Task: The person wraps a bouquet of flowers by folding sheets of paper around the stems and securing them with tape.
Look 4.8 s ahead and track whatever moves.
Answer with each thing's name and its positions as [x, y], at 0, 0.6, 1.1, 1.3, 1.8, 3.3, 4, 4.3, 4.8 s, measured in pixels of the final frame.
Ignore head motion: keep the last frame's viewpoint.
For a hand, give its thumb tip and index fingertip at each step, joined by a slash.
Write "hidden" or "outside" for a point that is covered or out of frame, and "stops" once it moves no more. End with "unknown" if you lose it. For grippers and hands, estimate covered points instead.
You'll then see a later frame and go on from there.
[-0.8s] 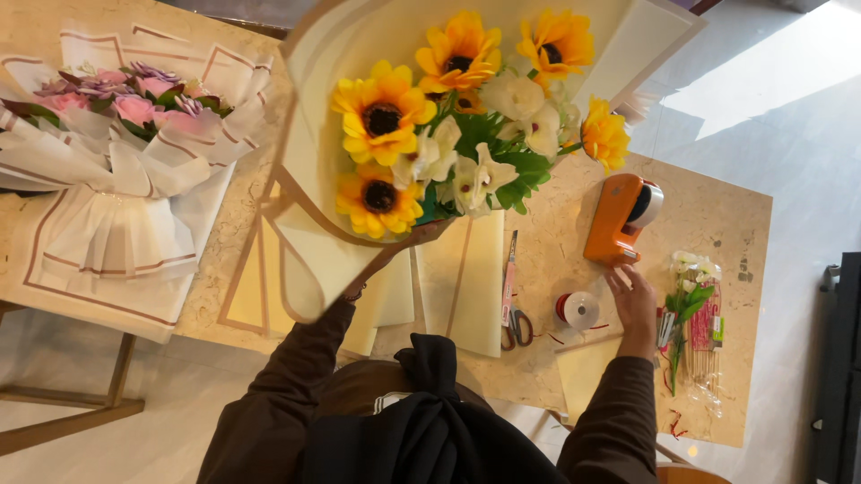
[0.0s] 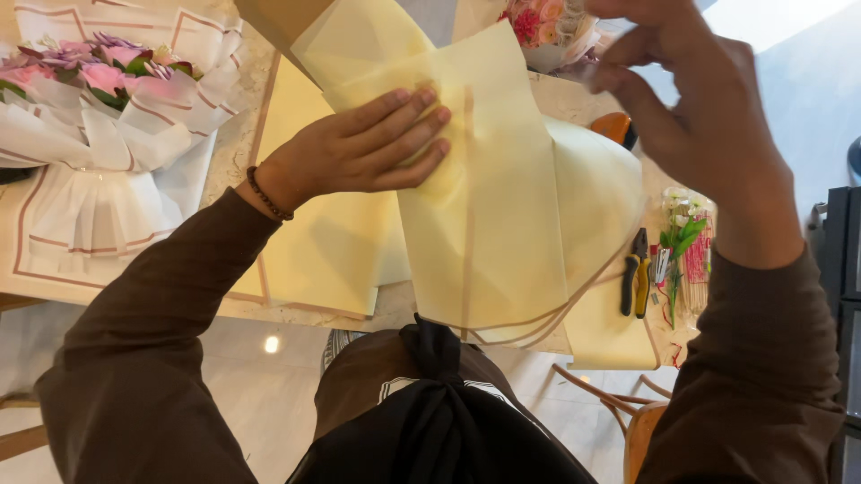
sunflower bouquet in yellow wrapping: [471, 188] [464, 188] [460, 191] [461, 196] [461, 202] [453, 220] [454, 226] [447, 174] [384, 158]
left hand: [428, 138]/[445, 148] [432, 163]/[459, 160] [427, 168]/[455, 171] [430, 179]/[457, 180] [435, 179]/[461, 182] [418, 219]/[445, 229] [418, 225]/[433, 241] [349, 136]/[336, 97] [401, 229]/[386, 203]
right hand: [612, 77]/[600, 17] [482, 122]/[510, 51] [461, 120]/[512, 23] [468, 107]/[507, 28] [461, 126]/[554, 34] [448, 158]/[462, 123] [453, 158]/[448, 139] [800, 74]/outside [481, 251]/[499, 244]

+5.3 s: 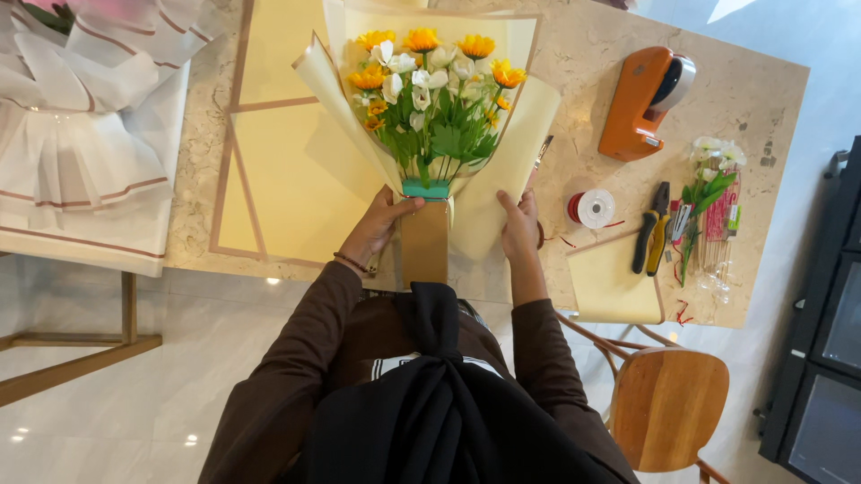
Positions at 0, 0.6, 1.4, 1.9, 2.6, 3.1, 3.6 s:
sunflower bouquet in yellow wrapping: [428, 128] [447, 145] [451, 150] [447, 155] stops
left hand: [426, 206]/[416, 177] [443, 208]/[428, 190] [444, 211]/[426, 199] [443, 211]/[426, 201] [439, 217]/[424, 205] [435, 221]/[421, 204] [438, 224]/[424, 200]
right hand: [500, 192]/[513, 187] [467, 201]/[495, 183] [468, 216]/[476, 215] [475, 221]/[485, 222] [473, 221]/[469, 223] [464, 220]/[459, 220] [464, 215]/[460, 213]

